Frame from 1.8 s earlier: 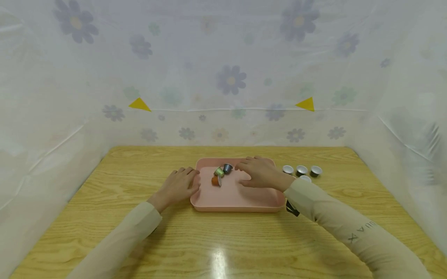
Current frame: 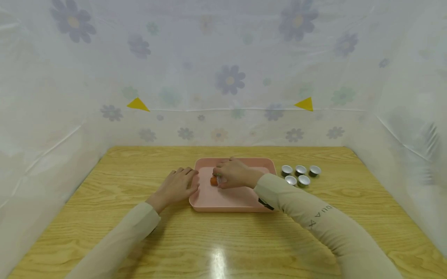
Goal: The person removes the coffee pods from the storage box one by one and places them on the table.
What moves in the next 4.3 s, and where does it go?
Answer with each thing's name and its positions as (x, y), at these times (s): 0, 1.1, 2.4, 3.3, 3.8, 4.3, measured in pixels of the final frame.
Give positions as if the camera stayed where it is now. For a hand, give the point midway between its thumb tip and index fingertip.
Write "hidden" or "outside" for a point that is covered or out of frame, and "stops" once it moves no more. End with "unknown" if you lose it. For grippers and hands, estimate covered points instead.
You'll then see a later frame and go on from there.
orange coffee pod: (215, 181) (216, 181) (224, 176) (239, 176) (248, 177) hidden
right hand: (219, 183) (218, 182) (224, 178) (237, 177) (245, 178) unknown

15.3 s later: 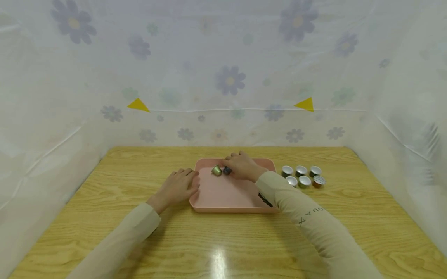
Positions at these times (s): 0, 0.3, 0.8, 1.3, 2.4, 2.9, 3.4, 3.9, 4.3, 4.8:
dark blue coffee pod: (227, 170) (228, 171) (228, 171) (228, 172) (230, 171) (234, 173) (241, 175) (252, 176) (258, 177) (266, 176)
right hand: (227, 169) (227, 169) (227, 170) (227, 170) (231, 173) (234, 174) (242, 176) (252, 178) (257, 179) (264, 178)

